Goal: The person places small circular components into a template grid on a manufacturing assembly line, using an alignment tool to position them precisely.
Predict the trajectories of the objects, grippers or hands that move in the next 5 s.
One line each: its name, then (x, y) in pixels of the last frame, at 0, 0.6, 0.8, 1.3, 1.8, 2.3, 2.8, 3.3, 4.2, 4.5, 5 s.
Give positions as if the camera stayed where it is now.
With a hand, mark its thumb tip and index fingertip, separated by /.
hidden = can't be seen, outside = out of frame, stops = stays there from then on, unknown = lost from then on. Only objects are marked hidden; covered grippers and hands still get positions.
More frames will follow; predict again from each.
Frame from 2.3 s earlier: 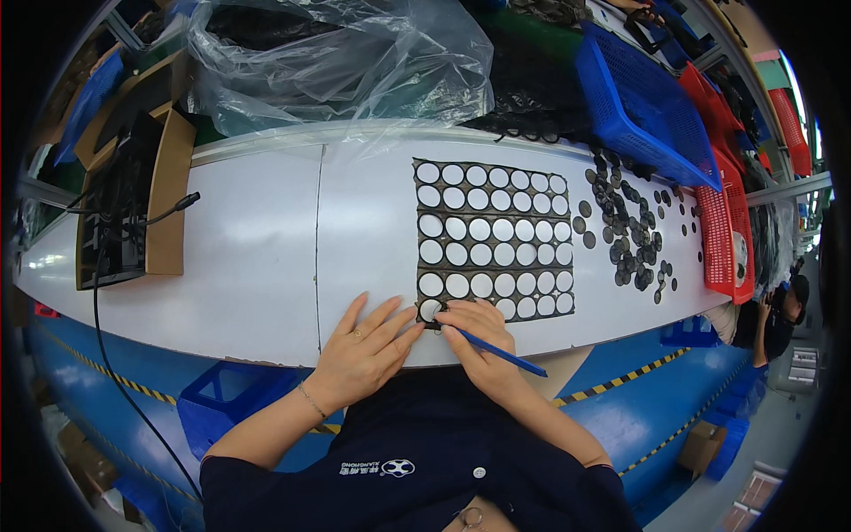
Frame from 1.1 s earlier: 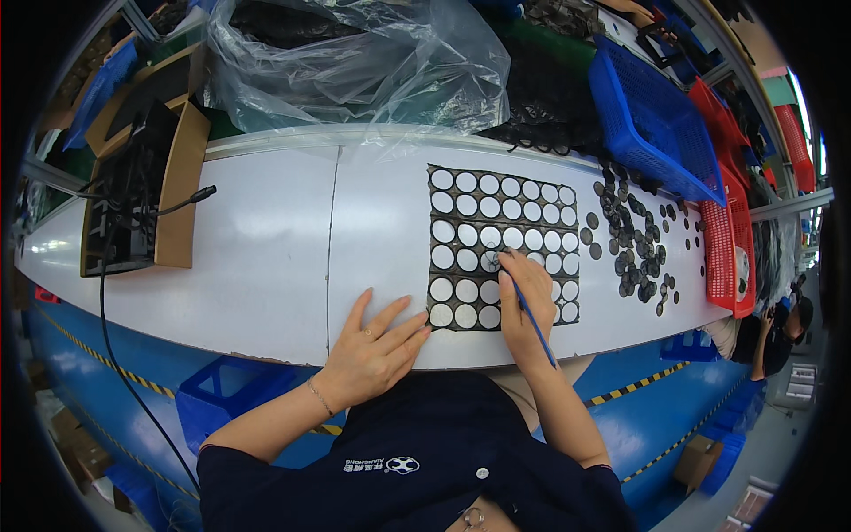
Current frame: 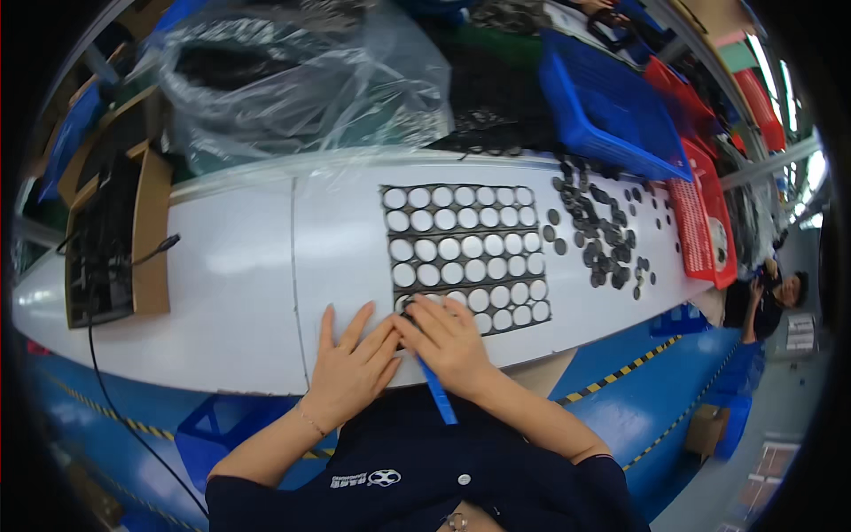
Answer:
blue hand tool: (432, 380) (631, 112) hidden hidden hidden (558, 297) (511, 288) (497, 316) (492, 286) (491, 287) (470, 323)
left hand: (394, 361)/(395, 330) (401, 300)/(409, 281) (457, 258)/(461, 241) (432, 237)/(438, 226) (435, 218)/(438, 211) (439, 274)/(444, 260) (392, 232)/(401, 217) (427, 336)/(436, 310) (430, 316)/(433, 279) (428, 322)/(429, 282) (426, 323)/(429, 283)
right hand: (414, 340)/(406, 315) (633, 93)/(621, 84) (572, 111)/(573, 111) (582, 102)/(579, 114) (631, 99)/(614, 103) (525, 278)/(521, 264) (471, 269)/(471, 253) (456, 302)/(454, 287) (454, 270)/(451, 255) (451, 275)/(445, 261) (443, 279)/(438, 261)

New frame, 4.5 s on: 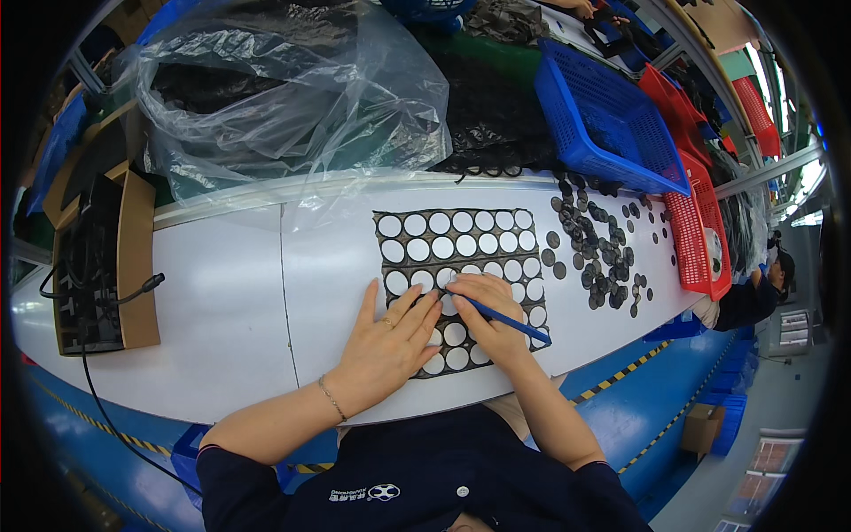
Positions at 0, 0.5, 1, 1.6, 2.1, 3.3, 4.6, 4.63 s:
blue hand tool: (499, 315) (477, 351) (483, 325) (454, 354) (480, 352) (660, 154) (623, 109) (635, 118)
left hand: (433, 349)/(435, 309) (432, 350)/(435, 310) (422, 343)/(416, 314) (419, 352)/(412, 316) (407, 357)/(415, 325) (394, 358)/(407, 329) (382, 360)/(392, 333) (382, 360)/(392, 333)
right hand: (458, 302)/(452, 287) (450, 306)/(446, 288) (440, 307)/(435, 292) (428, 310)/(423, 292) (439, 332)/(433, 317) (640, 135)/(638, 126) (600, 94)/(600, 99) (605, 98)/(605, 104)

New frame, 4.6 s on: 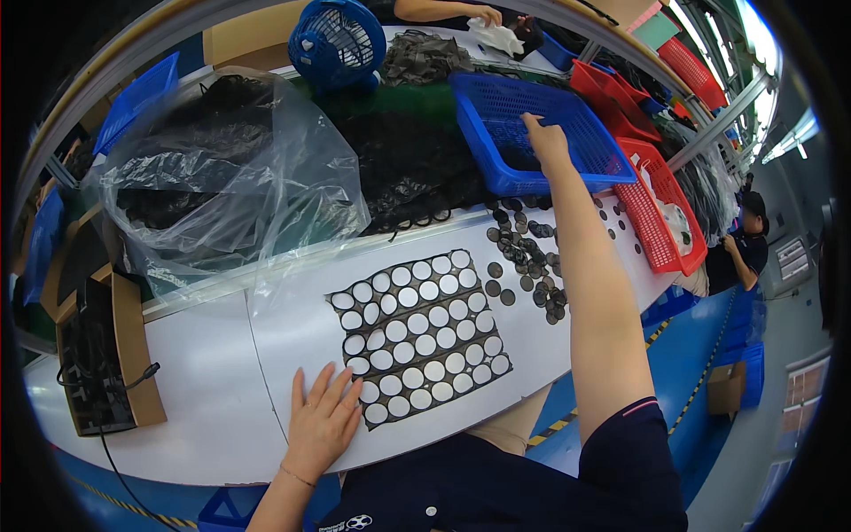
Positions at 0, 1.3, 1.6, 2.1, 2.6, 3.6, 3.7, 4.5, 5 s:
blue hand tool: (547, 121) (400, 418) (425, 323) (406, 361) (466, 272) (549, 137) (549, 137) (496, 383) (514, 366)
left hand: (354, 411)/(355, 386) (351, 404)/(353, 381) (349, 403)/(351, 381) (354, 391)/(349, 359) unknown
right hand: (512, 113)/(515, 117) (367, 383)/(357, 371) (380, 313)/(373, 297) (364, 360)/(358, 349) unknown

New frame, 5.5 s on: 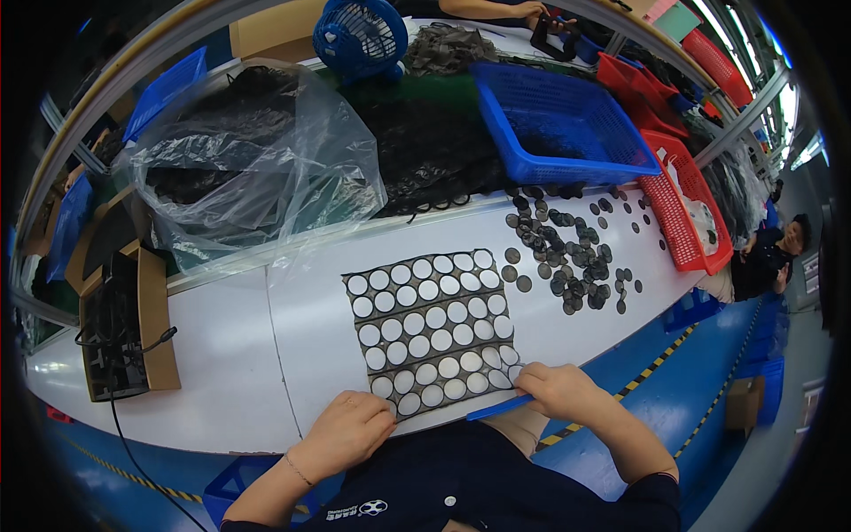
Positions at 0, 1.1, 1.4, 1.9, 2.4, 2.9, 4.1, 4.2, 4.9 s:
blue hand tool: (505, 406) (576, 196) (606, 212) (578, 262) (586, 291) (590, 297) (580, 291) (579, 290) (584, 281)
black plastic housing: hidden (563, 199) (565, 207) (483, 260) (483, 265) (480, 293) (476, 310) (475, 310) (478, 304)
left hand: (390, 428)/(388, 423) (486, 350)/(494, 339) (502, 318)/(510, 302) (492, 294)/(502, 224) (500, 307)/(511, 220) (472, 326)/(518, 244) (467, 342)/(522, 272) (463, 341)/(520, 270) (462, 334)/(527, 258)
right hand: (528, 401)/(524, 385) (554, 205)/(579, 193) (573, 213)/(581, 207) (528, 265)/(507, 247) (519, 299)/(515, 255) (512, 293)/(513, 262) (501, 300)/(494, 288) (499, 299)/(492, 287) (521, 283)/(501, 276)

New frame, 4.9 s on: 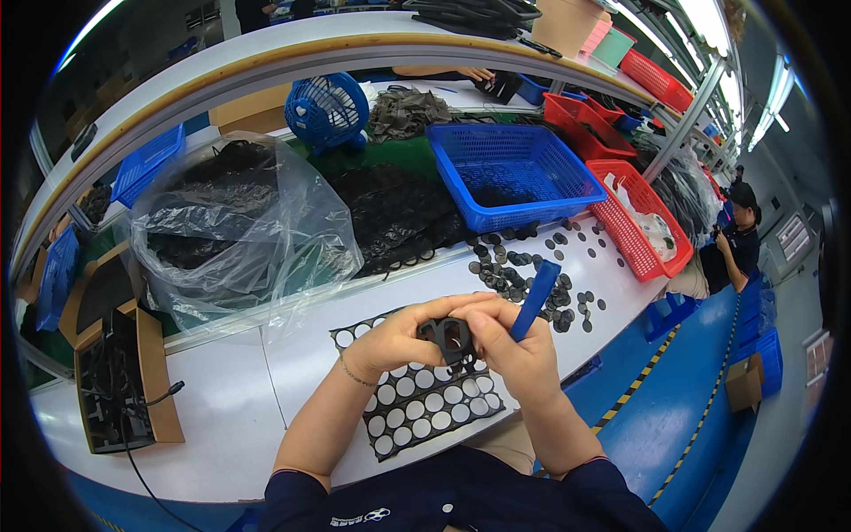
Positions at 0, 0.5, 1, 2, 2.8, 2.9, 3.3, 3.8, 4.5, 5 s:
blue hand tool: (532, 306) (503, 292) stops
black plastic housing: (448, 339) (452, 317) (461, 314) (488, 338) (491, 342) (492, 340) (500, 326) (503, 328) (672, 368) (664, 355)
left hand: (439, 365)/(485, 297) (456, 342)/(476, 298) (469, 337)/(478, 291) (472, 338)/(495, 310) (471, 334)/(496, 313) (470, 333)/(495, 312) (475, 328)/(489, 295) (480, 319)/(500, 309) (658, 379)/(680, 340) (657, 369)/(671, 346)
right hand: (480, 316)/(463, 313) (510, 301)/(516, 289) (478, 343)/(492, 308) (476, 348)/(504, 318) (473, 351)/(503, 321) (474, 349)/(503, 320) (494, 342)/(511, 306) (494, 347)/(512, 299) (651, 365)/(678, 360) (667, 365)/(673, 340)

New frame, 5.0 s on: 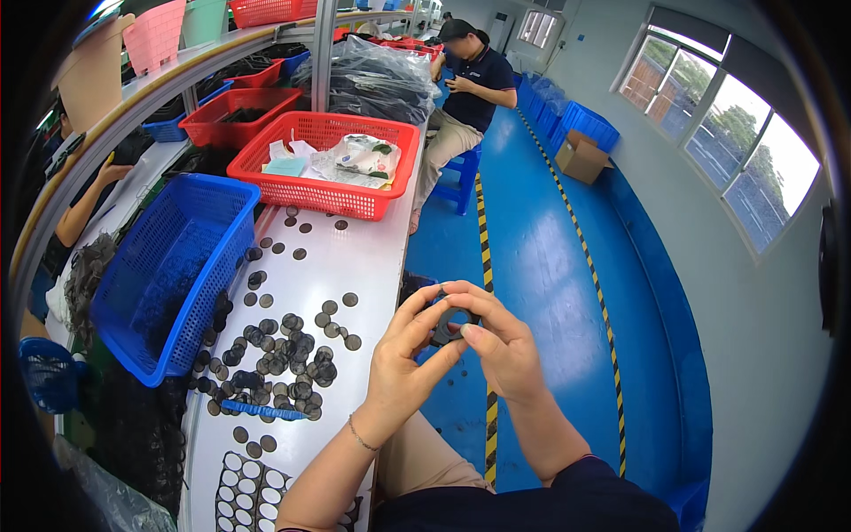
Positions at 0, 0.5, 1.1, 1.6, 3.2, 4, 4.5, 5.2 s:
black plastic housing: (452, 326) (444, 325) (446, 323) (447, 325) (439, 320) (433, 315) (436, 315) (440, 323)
left hand: (460, 346)/(454, 302) (457, 343)/(447, 298) (457, 341)/(447, 300) (458, 342)/(450, 301) (451, 335)/(437, 296) (443, 330)/(432, 293) (445, 332)/(435, 292) (447, 342)/(440, 294)
right hand: (466, 339)/(450, 299) (462, 323)/(443, 299) (465, 316)/(444, 300) (463, 318)/(448, 301) (459, 305)/(437, 291) (456, 299)/(434, 287) (454, 304)/(435, 291) (452, 320)/(440, 298)

